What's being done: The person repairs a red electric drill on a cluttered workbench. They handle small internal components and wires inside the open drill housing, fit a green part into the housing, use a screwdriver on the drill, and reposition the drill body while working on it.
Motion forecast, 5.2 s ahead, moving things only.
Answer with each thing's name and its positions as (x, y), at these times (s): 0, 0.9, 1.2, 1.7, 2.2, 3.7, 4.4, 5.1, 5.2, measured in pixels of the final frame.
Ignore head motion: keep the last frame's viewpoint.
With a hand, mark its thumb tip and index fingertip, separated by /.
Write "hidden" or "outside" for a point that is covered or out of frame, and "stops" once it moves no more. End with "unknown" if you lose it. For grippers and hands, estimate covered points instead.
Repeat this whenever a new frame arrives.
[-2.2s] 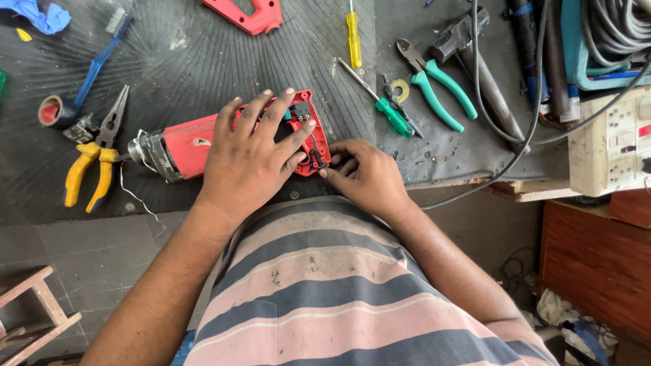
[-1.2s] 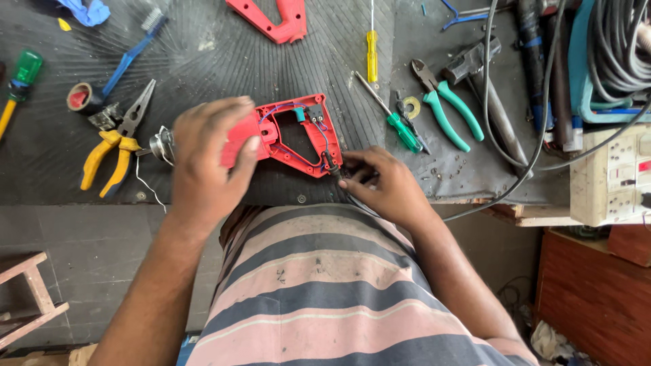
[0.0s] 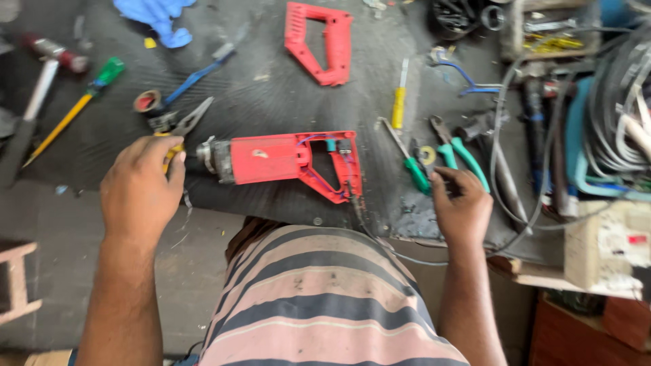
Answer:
small white cable clamp with screws: hidden (374, 2) (374, 2) hidden hidden (282, 248) (250, 283) (233, 306) (234, 309)
left hand: (182, 157)/(179, 142) (317, 156)/(324, 138) (317, 147)/(324, 133) (316, 150)/(323, 138) (315, 138)/(321, 122) (271, 264)/(274, 250) (236, 291)/(233, 277) (221, 316)/(211, 309) (221, 317)/(211, 312)
right hand: (432, 176)/(438, 170) (378, 139)/(384, 130) (373, 29)/outside unknown

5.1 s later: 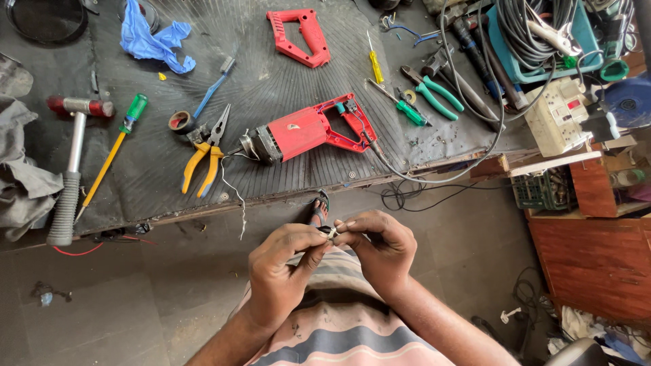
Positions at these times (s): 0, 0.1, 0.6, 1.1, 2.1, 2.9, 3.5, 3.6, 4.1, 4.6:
small white cable clamp with screws: (333, 233) (335, 233) (359, 216) (380, 160) (371, 151) (372, 153) (370, 147) (369, 147) stops
left hand: (327, 245)/(320, 238) (328, 244)/(321, 238) (353, 221)/(351, 214) (374, 164)/(370, 156) (371, 154)/(364, 149) (372, 153)/(364, 148) (371, 156)/(366, 146) (373, 152)/(364, 145) (368, 154)/(365, 147) (366, 158)/(361, 152)
right hand: (341, 231)/(350, 225) (340, 234)/(349, 225) (360, 217)/(366, 212) (383, 169)/(382, 164) (378, 156)/(376, 154) (379, 159)/(381, 161) (377, 152)/(373, 144) (376, 152)/(372, 144) (374, 149)/(372, 143) (380, 156)/(370, 145)

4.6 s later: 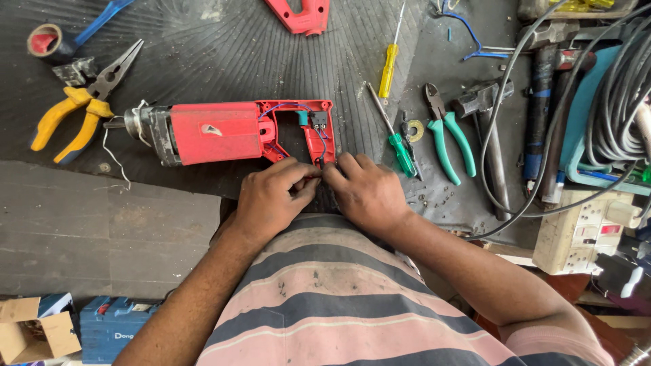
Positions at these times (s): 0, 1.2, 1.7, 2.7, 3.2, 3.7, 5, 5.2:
red electric drill: (226, 132) (262, 135) (267, 132) (222, 138) (228, 136) (227, 133) (226, 130) (223, 125)
green-handled screwdriver with bare steel shaft: (394, 138) (394, 139) (429, 198) (385, 167) (371, 169) (356, 169) (389, 185) (395, 208)
dark metal drill bit: (410, 144) (410, 144) (444, 150) (432, 137) stops
left hand: (317, 185)/(314, 175) (275, 112)/(286, 96) (271, 128)/(273, 105) (318, 175)/(340, 161) (331, 173)/(337, 159) (318, 162)/(332, 160) (405, 219)/(436, 206) (400, 223)/(426, 222)
right hand: (337, 189)/(329, 172) (397, 170)/(418, 155) (423, 205)/(452, 195) (388, 168)/(432, 144) (363, 173)/(391, 151) (351, 181)/(385, 166) (346, 169)/(346, 165) (345, 167)/(351, 159)

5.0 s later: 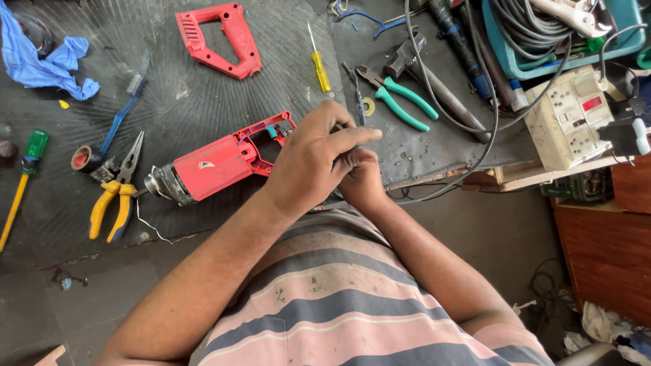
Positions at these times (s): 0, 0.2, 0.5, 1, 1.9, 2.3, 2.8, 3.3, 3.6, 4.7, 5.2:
green-handled screwdriver with bare steel shaft: (338, 130) (351, 145) hidden hidden hidden hidden hidden hidden hidden hidden hidden
left hand: (368, 153)/(380, 128) (363, 156)/(383, 146) (359, 138)/(356, 147) (365, 138)/(368, 144) (345, 136)/(352, 128) (341, 129)/(349, 126) (356, 129)/(365, 127) (351, 137)/(359, 138) (354, 130)/(363, 126) (307, 146)/(314, 148) (312, 143)/(318, 147)
right hand: (331, 163)/(329, 159) (329, 162)/(331, 153) (329, 163)/(326, 157) (326, 165)/(326, 155) (331, 165)/(330, 156) (316, 181)/(319, 155) (314, 170)/(337, 140) (313, 175)/(323, 147) (313, 176)/(322, 153) (305, 178)/(317, 159) (306, 178)/(319, 161)

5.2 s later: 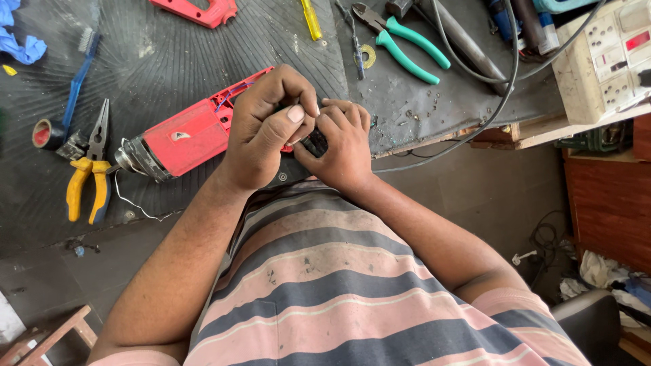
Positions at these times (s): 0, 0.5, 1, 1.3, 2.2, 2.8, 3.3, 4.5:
green-handled screwdriver with bare steel shaft: hidden hidden (291, 136) (286, 130) (303, 183) (286, 129) (299, 134) (320, 119)
left hand: (298, 108)/(307, 112) (309, 128)/(315, 129) (305, 139)/(315, 136) (303, 128)/(312, 122) (335, 182)/(326, 173) (309, 128)/(296, 114) (317, 128)/(323, 100) (313, 130)/(325, 103)
right hand: (300, 144)/(312, 125) (302, 144)/(309, 119) (303, 141)/(309, 122) (299, 146)/(309, 119) (302, 144)/(305, 126) (298, 144)/(308, 125) (302, 144)/(308, 120) (341, 150)/(332, 118)

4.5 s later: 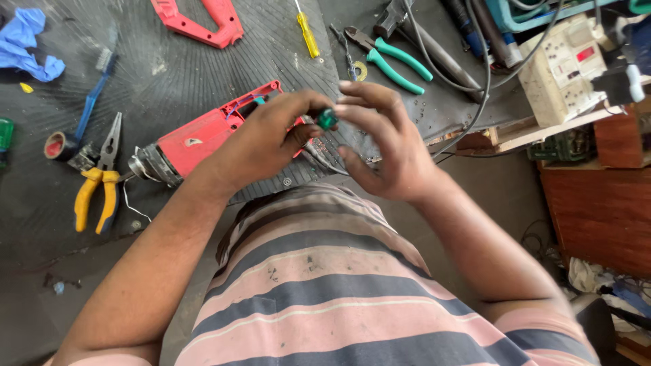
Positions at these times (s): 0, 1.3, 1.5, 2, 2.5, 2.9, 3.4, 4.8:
green-handled screwdriver with bare steel shaft: (325, 120) (343, 141) (362, 133) (347, 142) (356, 146) (356, 131) (351, 138) (371, 134)
left hand: (318, 131)/(330, 105) (321, 151)/(326, 144) (326, 146)/(324, 142) (323, 144)/(327, 143) (315, 139)/(323, 144) (307, 129)/(318, 133) (305, 130)/(315, 136) (307, 139)/(328, 110)
right hand: (345, 147)/(339, 115) (358, 150)/(360, 128) (365, 146)/(376, 127) (361, 141)/(360, 123) (349, 148)/(372, 161) (350, 144)/(366, 132) (352, 151)/(356, 133) (376, 146)/(375, 126)

